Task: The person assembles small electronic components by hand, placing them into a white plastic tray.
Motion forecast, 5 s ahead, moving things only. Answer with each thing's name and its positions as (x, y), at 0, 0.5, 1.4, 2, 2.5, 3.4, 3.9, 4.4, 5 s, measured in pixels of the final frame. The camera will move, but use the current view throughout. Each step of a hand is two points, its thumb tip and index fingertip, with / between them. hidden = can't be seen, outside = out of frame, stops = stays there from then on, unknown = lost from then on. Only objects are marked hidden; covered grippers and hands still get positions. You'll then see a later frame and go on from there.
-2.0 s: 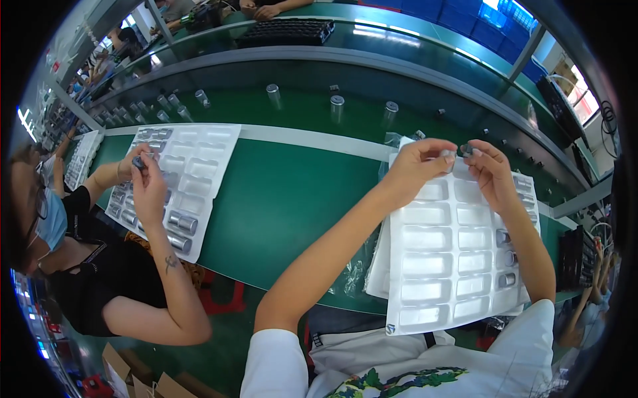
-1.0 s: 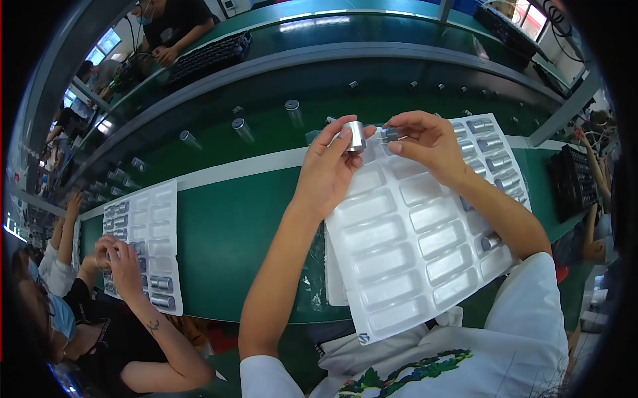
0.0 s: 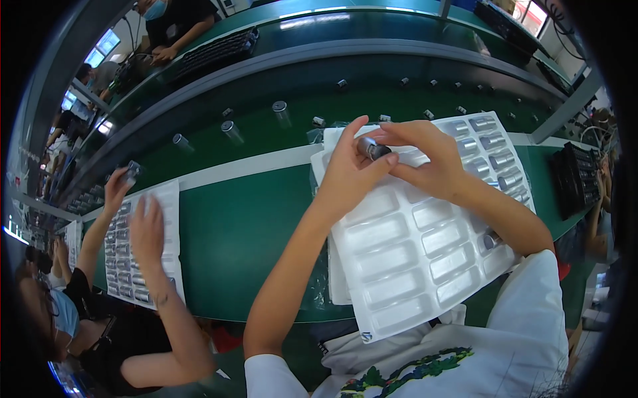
silver metal cylinder: (370, 149) (367, 137) (305, 126) (323, 110) stops
small dark insert component: (380, 152) (375, 131) hidden hidden hidden hidden hidden hidden hidden
silver metal cylinder: hidden hidden hidden (457, 190) (371, 130) (385, 145) (376, 150) (362, 110) (343, 107)
small dark insert component: hidden hidden hidden (401, 90) (396, 116) (394, 145) hidden hidden hidden
left hand: (387, 156)/(371, 124) (383, 136)/(356, 114) (487, 240)/(497, 224) (466, 199)/(474, 176) (350, 130)/(353, 114) (369, 134)/(380, 131) (402, 146)/(398, 135) (394, 127)/(373, 120) (492, 264)/(500, 234)
right hand: (390, 165)/(383, 128) (379, 145)/(368, 123) (300, 132)/(300, 121) (403, 82)/(399, 84) (406, 110)/(394, 103) (401, 161)/(397, 141) (400, 161)/(395, 138) (371, 106)/(374, 92) (342, 109)/(350, 94)

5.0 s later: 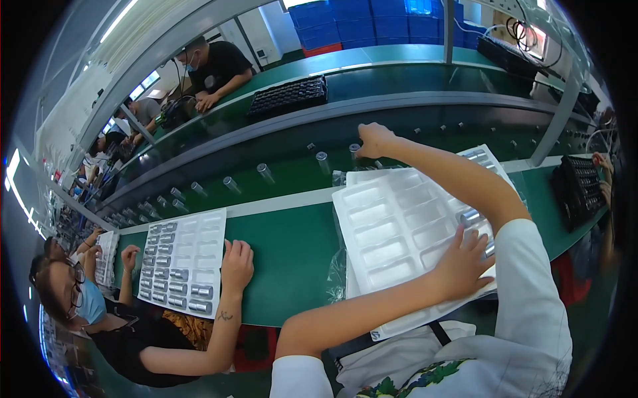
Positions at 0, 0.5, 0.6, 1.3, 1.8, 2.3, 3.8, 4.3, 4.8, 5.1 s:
silver metal cylinder: (356, 155) (345, 157) (342, 158) (322, 162) stops
silver metal cylinder: hidden hidden hidden (368, 182) (361, 175) (364, 159) (364, 180) (348, 151) (359, 156) (359, 156)
small dark insert component: hidden hidden hidden (420, 145) (417, 153) (399, 166) (394, 172) hidden hidden hidden
left hand: (490, 280)/(496, 253) (482, 264)/(489, 255) (484, 270)/(494, 258) (386, 156)/(393, 151) (382, 165)/(387, 155) (370, 173)/(369, 160) (403, 170)/(399, 173) (405, 180)/(404, 184) (403, 183)/(402, 182) (417, 196)/(414, 190)
right hand: (359, 157)/(365, 144) (328, 177)/(331, 164) (337, 176)/(339, 167) (427, 132)/(419, 132) (421, 152)/(413, 141) (406, 175)/(399, 156) (401, 181)/(392, 166) (358, 152)/(358, 141) (365, 170)/(375, 160) (380, 129)/(384, 133)

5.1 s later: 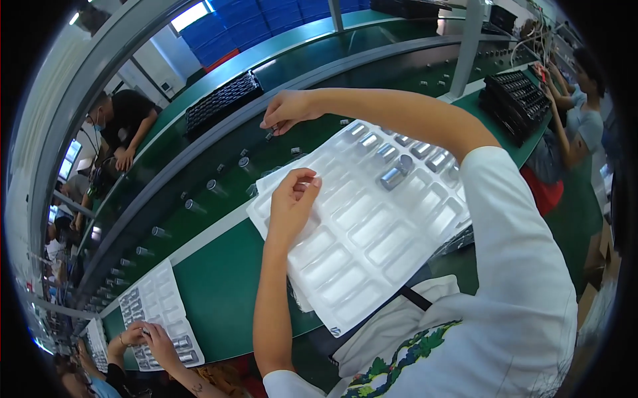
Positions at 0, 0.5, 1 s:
silver metal cylinder: (395, 174) (403, 168) (285, 176)
small dark insert component: (271, 131) (322, 129) (306, 149)
left hand: (318, 182)/(315, 177) (399, 185)/(392, 168) (290, 176)/(284, 155)
right hand: (263, 130)/(271, 131) (321, 122)/(317, 122) (310, 146)/(300, 139)

